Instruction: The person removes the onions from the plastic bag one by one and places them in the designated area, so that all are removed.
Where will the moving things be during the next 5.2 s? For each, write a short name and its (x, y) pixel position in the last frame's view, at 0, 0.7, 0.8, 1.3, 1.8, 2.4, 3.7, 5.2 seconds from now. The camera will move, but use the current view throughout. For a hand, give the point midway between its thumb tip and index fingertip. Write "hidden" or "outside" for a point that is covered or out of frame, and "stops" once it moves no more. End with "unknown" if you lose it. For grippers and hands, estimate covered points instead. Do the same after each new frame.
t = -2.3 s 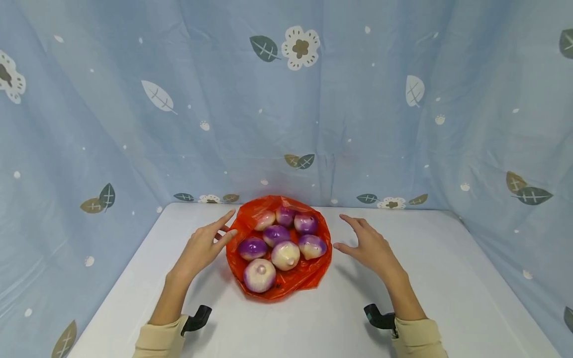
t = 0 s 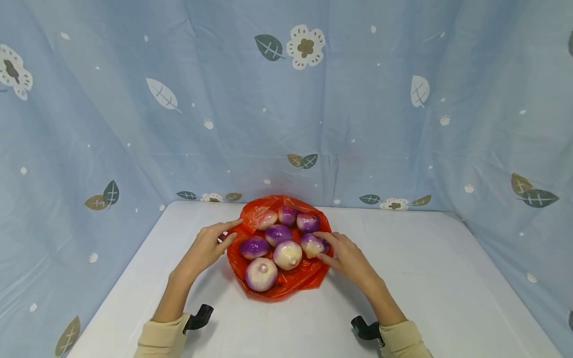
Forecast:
purple and white onion: (313, 245) (320, 236) (321, 234) (334, 227) (347, 224) (351, 230) (350, 231) (348, 234)
right hand: (315, 249) (321, 241) (323, 238) (336, 230) (350, 228) (353, 232) stops

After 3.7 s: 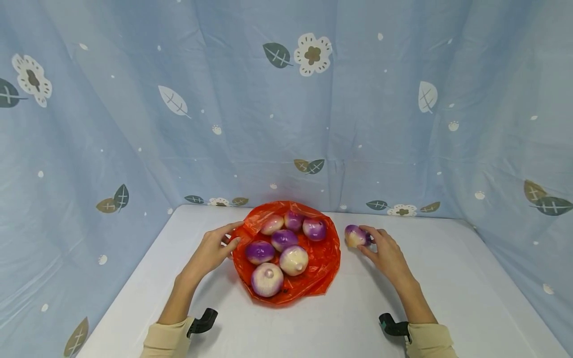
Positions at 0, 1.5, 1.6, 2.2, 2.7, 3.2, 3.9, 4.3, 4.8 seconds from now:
right hand: (360, 240) (357, 239) (356, 239) (343, 242) (328, 246) (313, 251) (297, 259) stops

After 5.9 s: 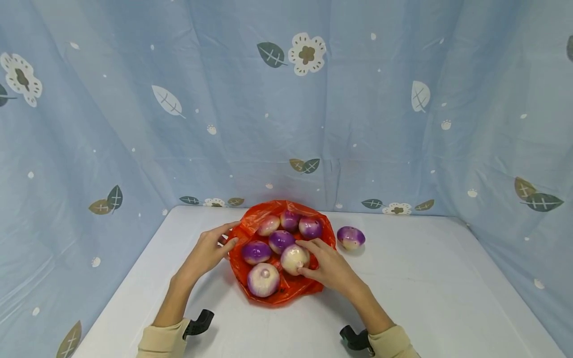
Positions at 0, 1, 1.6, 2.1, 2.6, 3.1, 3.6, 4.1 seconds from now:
mostly white onion with purple base: (295, 259) (312, 243) (342, 234) (358, 230) (371, 228) (382, 229) (386, 233) (383, 240)
right hand: (295, 260) (312, 244) (344, 234) (363, 230) (377, 228) (387, 228) (392, 232) (386, 237)

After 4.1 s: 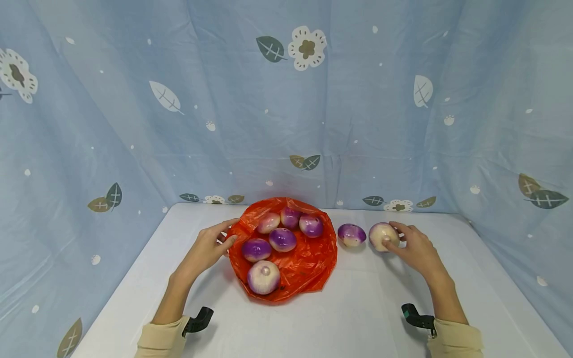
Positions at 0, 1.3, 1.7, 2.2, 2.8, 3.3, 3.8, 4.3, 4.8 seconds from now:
right hand: (388, 235) (386, 235) (390, 236) (390, 233) (382, 231) (366, 234) (346, 241) (329, 246) (306, 256)

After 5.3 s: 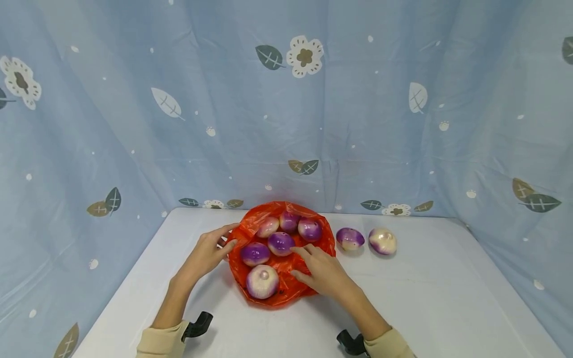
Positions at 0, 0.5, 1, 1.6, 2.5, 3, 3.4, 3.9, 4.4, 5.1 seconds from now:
large white and purple onion: (262, 281) (262, 281) (262, 281) (262, 282) (264, 281) (269, 279) (273, 277) (280, 275) (290, 272) (313, 264)
right hand: (289, 265) (274, 268) (269, 273) (259, 281) (261, 282) (266, 281) (269, 280) (277, 278) (288, 274) (312, 268)

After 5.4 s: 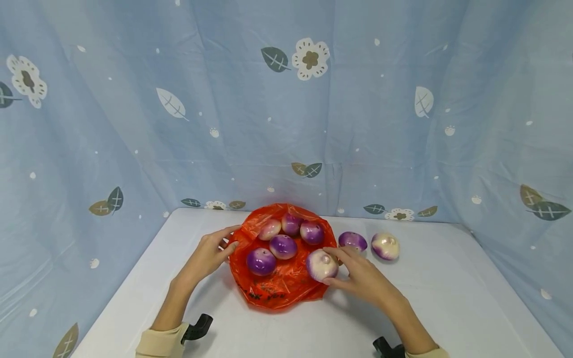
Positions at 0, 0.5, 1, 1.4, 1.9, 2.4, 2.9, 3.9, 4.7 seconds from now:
large white and purple onion: (322, 266) (326, 265) (329, 263) (336, 258) (357, 248) (380, 241) (398, 240) (415, 243) (416, 252)
right hand: (322, 270) (326, 268) (330, 266) (338, 261) (360, 251) (384, 244) (404, 242) (418, 245) (420, 253)

